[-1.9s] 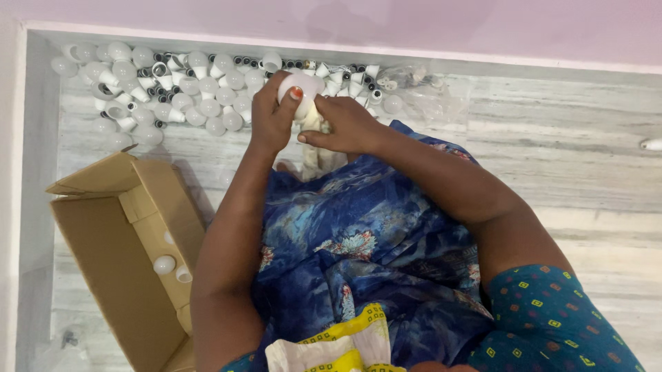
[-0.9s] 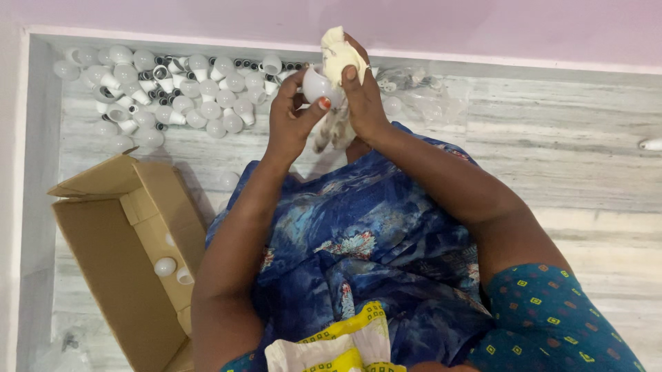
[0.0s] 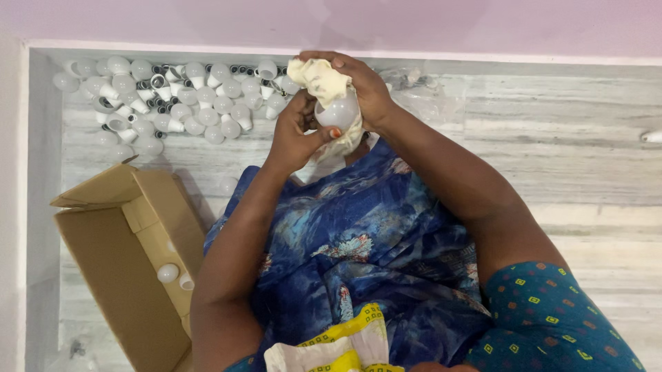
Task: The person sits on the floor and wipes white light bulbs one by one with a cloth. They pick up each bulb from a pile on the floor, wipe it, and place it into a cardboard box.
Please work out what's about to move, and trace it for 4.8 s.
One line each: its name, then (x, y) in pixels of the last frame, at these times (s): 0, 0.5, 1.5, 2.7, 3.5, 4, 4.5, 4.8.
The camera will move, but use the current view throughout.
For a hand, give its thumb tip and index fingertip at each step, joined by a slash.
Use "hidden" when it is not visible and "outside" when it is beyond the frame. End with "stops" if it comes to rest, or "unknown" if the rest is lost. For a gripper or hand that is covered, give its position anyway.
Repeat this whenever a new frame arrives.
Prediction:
white plastic bulb dome: (337, 110) (326, 101) (303, 83) (278, 92) (284, 107) (266, 96) (297, 105) (300, 109)
cream wiping cloth: (325, 88) (310, 90) (320, 79) (304, 109) (304, 137) (314, 114) (313, 81) (324, 155)
left hand: (340, 129)/(327, 91) (330, 118)/(319, 95) (326, 103)/(290, 74) (278, 85)/(280, 69) (288, 88)/(289, 96) (250, 72)/(267, 81) (280, 82)/(298, 90) (300, 96)/(296, 88)
right hand: (337, 59)/(306, 52) (311, 92)/(299, 85) (343, 95)/(321, 63) (299, 122)/(298, 88) (297, 153)/(290, 125) (324, 103)/(310, 90) (310, 97)/(315, 85) (308, 108)/(307, 114)

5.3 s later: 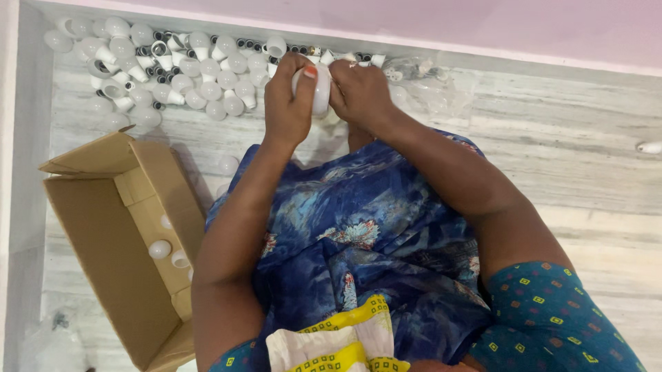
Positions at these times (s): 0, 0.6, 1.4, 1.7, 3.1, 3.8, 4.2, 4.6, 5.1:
white plastic bulb dome: (313, 89) (315, 87) (302, 88) (299, 91) (339, 71) (356, 85) (353, 90) (350, 95) (355, 89)
cream wiping cloth: (329, 117) (326, 128) (316, 125) (320, 134) (345, 113) (357, 114) (343, 114) (342, 68) (347, 62)
left hand: (310, 69)/(311, 70) (324, 85)/(316, 65) (304, 74)/(300, 78) (310, 85)/(302, 75) (338, 94)/(325, 50) (357, 110)/(344, 68) (350, 104)/(339, 83) (352, 105)/(342, 72) (342, 99)/(349, 78)
right hand: (327, 83)/(333, 77) (335, 80)/(339, 75) (314, 136)/(318, 108) (313, 145)/(304, 122) (368, 54)/(357, 19) (374, 44)/(348, 32) (330, 76)/(319, 67) (354, 49)/(335, 38) (368, 38)/(341, 38)

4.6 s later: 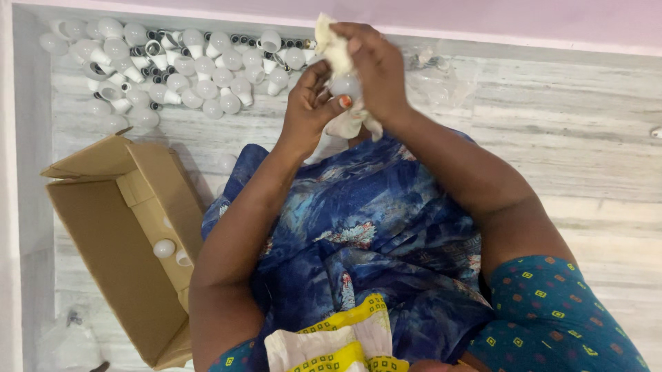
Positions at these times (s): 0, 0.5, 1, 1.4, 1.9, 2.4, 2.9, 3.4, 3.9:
white plastic bulb dome: (346, 89) (351, 83) (345, 81) (340, 80) (353, 93) (363, 108) (349, 105) (334, 92) (317, 76)
cream wiping cloth: (337, 62) (342, 55) (335, 77) (334, 62) (344, 69) (353, 90) (340, 84) (339, 79) (344, 113)
left hand: (348, 99)/(338, 65) (338, 94)/(345, 72) (347, 100)/(344, 76) (351, 102)/(330, 60) (343, 104)/(352, 88) (364, 120)/(353, 99) (354, 123)/(335, 87) (348, 105)/(321, 59) (337, 87)/(310, 46)
right hand: (348, 42)/(330, 31) (363, 29)/(335, 30) (345, 58)/(331, 50) (351, 48)/(335, 34) (356, 41)/(330, 43) (343, 62)/(323, 60) (334, 66)/(324, 59) (338, 58)/(331, 42) (330, 58)/(317, 70)

